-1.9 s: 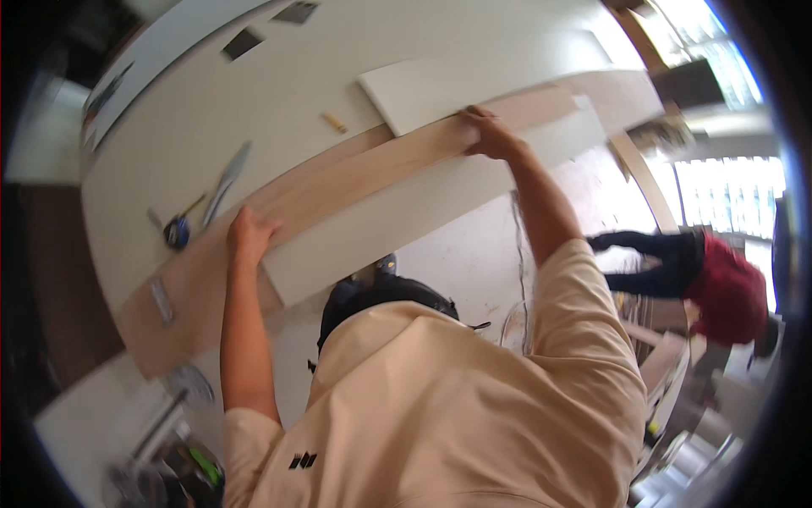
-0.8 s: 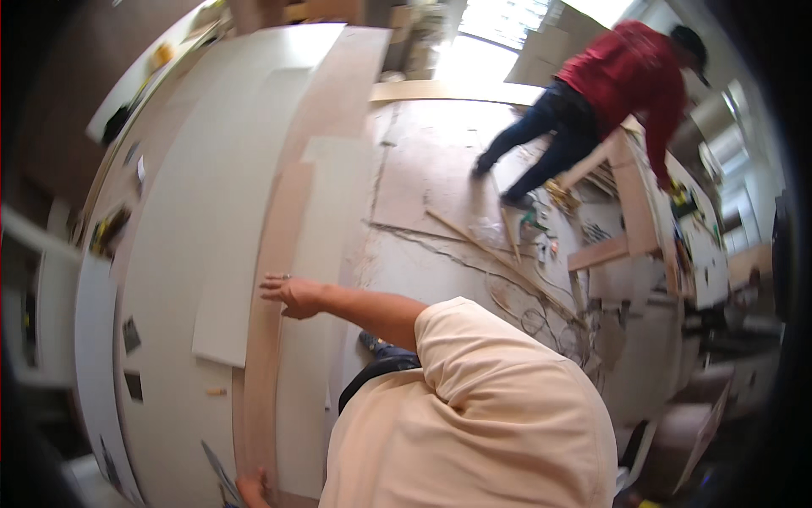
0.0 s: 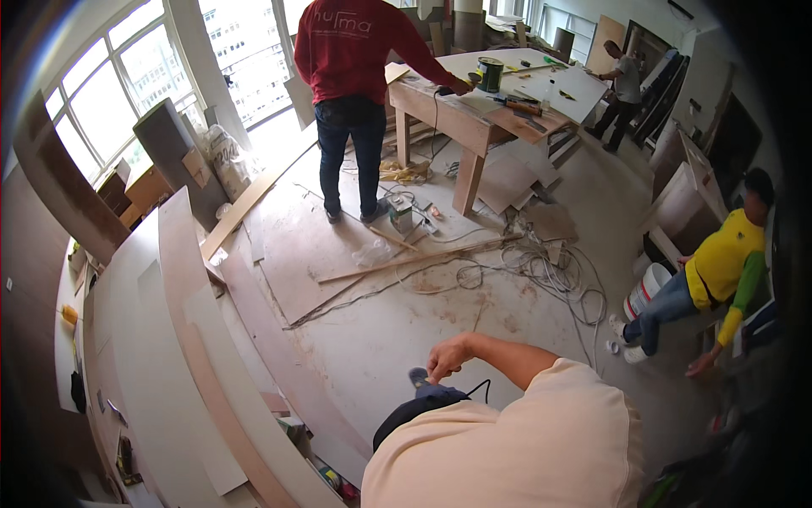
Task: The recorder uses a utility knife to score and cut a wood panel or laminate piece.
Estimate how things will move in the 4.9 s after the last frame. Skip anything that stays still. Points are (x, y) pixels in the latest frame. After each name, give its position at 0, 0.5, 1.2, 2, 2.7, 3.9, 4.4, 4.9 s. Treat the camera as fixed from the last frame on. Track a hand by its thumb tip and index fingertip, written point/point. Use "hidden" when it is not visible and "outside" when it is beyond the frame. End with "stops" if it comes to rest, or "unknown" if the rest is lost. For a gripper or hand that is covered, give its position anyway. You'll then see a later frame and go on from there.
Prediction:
left hand: outside (349, 417)/(339, 424) (347, 404)/(323, 400) (335, 432)/(335, 435) (381, 396)/(359, 394) (267, 335)/(272, 341) (296, 407)/(302, 414) (379, 451)/(374, 447)
right hand: (431, 384)/(438, 384) (458, 330)/(458, 330) (443, 318)/(452, 321) (511, 373)/(510, 371) (514, 333)/(514, 325) (442, 212)/(436, 212) (440, 285)/(443, 285) (506, 351)/(513, 344)

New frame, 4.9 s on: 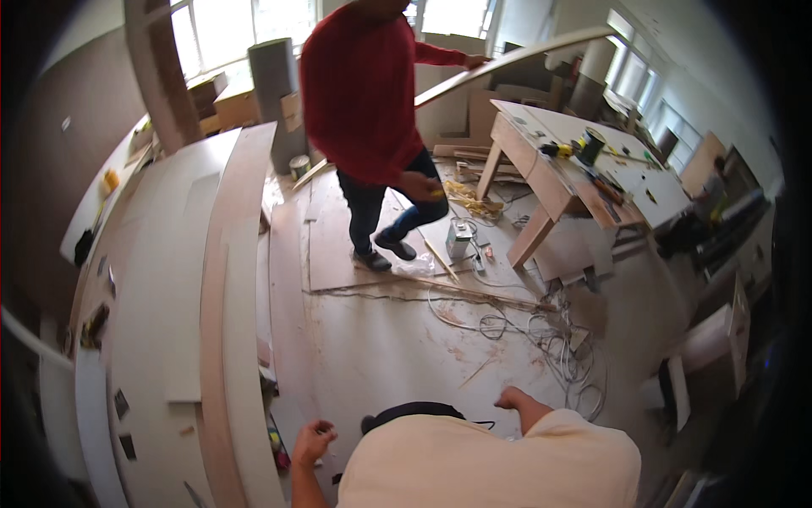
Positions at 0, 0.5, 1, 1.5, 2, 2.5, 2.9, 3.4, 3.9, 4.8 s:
silver utility knife: (194, 494) (194, 494) (194, 494) (194, 494) (194, 494) (199, 495) outside outside outside outside
left hand: (334, 434)/(331, 429) (311, 498)/(312, 500) outside (232, 500)/(231, 501) (213, 507)/(209, 507) (215, 503)/(206, 501) outside outside outside outside
right hand: (493, 406)/(501, 403) (428, 393)/(434, 393) (452, 422)/(450, 421) (442, 455)/(445, 451) (438, 454)/(442, 451) (378, 454)/(382, 447) (245, 457)/(245, 442) (237, 472)/(223, 438) (239, 471)/(226, 439) unknown

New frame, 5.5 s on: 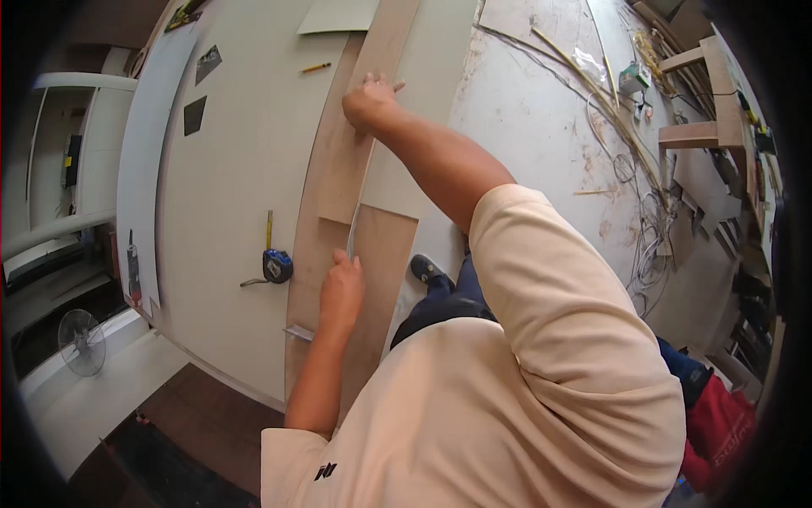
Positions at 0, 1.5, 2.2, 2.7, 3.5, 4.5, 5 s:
long plywood strip: (383, 51) (383, 51) (397, 26) (366, 38) stops
silver utility knife: (351, 241) (345, 252) (333, 198) (312, 191) (376, 105) (370, 135) (359, 177)
left hand: (355, 257)/(341, 262) (352, 270)/(333, 241) (353, 223)/(314, 209) (338, 212)/(303, 202) (379, 127)/(369, 129) (375, 159)/(361, 158) (364, 205)/(350, 205)
right hand: (358, 143)/(353, 92) (362, 144)/(358, 96) (369, 117)/(385, 83) (358, 103)/(374, 75) (394, 134)/(413, 111) stops

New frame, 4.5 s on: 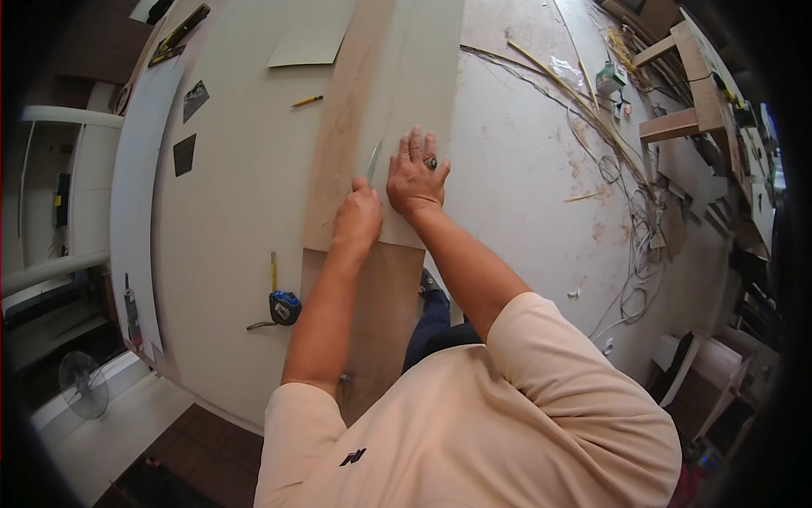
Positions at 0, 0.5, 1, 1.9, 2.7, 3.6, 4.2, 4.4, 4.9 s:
silver utility knife: (372, 169) (365, 213) (360, 245) (361, 239) (360, 238) (354, 269) (372, 139) (384, 115) (364, 199)
left hand: (376, 191)/(361, 191) (369, 238)/(354, 239) (364, 268)/(350, 272) (365, 258)/(355, 260) (366, 259)/(354, 259) (355, 291)/(343, 291) (376, 159)/(365, 160) (385, 133)/(372, 136) (367, 228)/(352, 224)
right hand: (396, 161)/(408, 137) (395, 160)/(406, 136) (394, 160)/(406, 137) (389, 201)/(401, 174) stops

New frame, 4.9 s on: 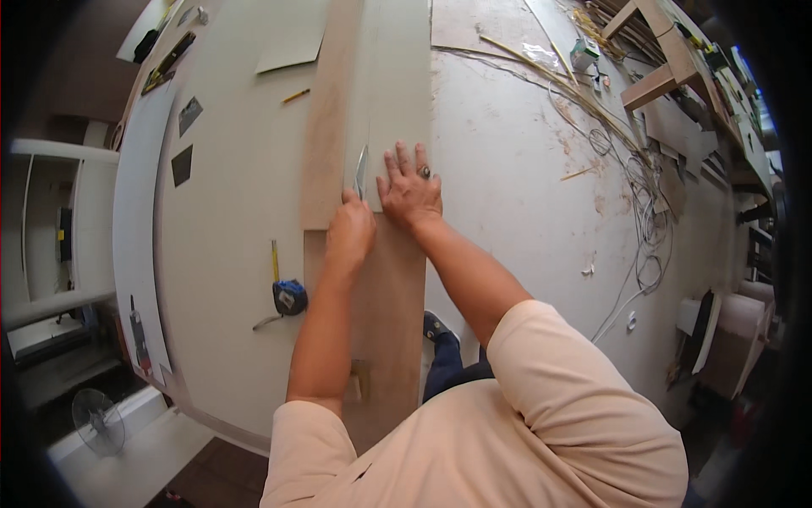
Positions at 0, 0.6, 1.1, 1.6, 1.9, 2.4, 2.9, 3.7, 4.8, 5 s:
silver utility knife: (360, 177) (337, 218) (357, 89) (373, 20) (380, 3) (378, 1) (377, 10) (377, 14) (360, 25) (372, 7)
left hand: (367, 205)/(351, 204) (348, 244)/(335, 250) (361, 110)/(348, 118) (377, 34)/(365, 43) (382, 17)/(371, 24) (380, 19)/(366, 23) (379, 28)/(365, 34) (381, 31)/(367, 36) (367, 47)/(356, 60) (374, 25)/(364, 38)
right hand: (383, 180)/(391, 154) (385, 178)/(393, 151) (393, 127)/(395, 102) (389, 51)/(397, 36) (388, 41)/(398, 26) (389, 42)/(396, 28) (389, 43)/(395, 29) (388, 30)/(390, 14) (391, 18)/(392, 7) (393, 1)/outside

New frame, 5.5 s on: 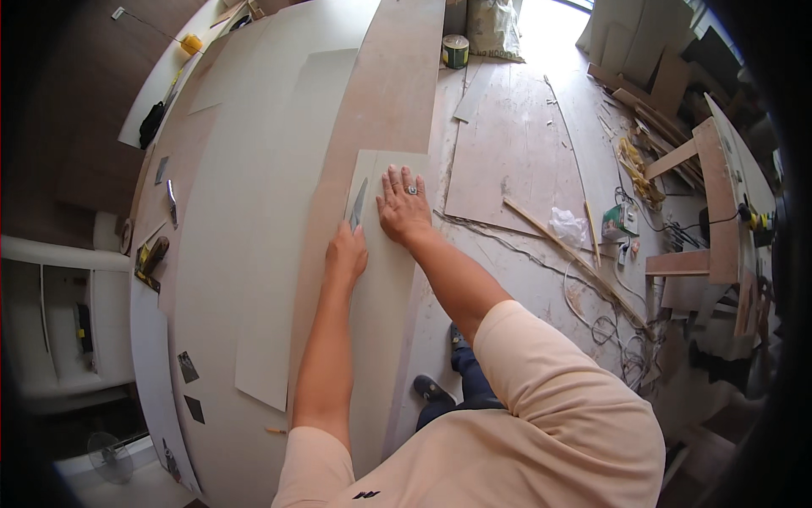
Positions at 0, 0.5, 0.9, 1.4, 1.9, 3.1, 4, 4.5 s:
long plywood strip: (304, 330) (304, 330) (304, 330) (304, 330) (304, 330) (335, 339) (343, 310) (339, 305)
silver utility knife: (357, 208) (367, 173) (357, 226) (346, 317) (266, 393) (250, 433) stops
left hand: (360, 227)/(350, 230) (371, 192)/(360, 194) (361, 249)/(349, 250) (350, 341)/(339, 342) (283, 408)/(273, 407) (327, 461)/(295, 450) (332, 463)/(298, 446) (333, 460)/(297, 444)
right hand: (379, 198)/(387, 173) (380, 202)/(386, 178) (380, 198)/(387, 173) (383, 193)/(390, 170) (397, 220)/(405, 190) (335, 323)/(298, 312) (353, 326)/(315, 312) (353, 322)/(316, 306)

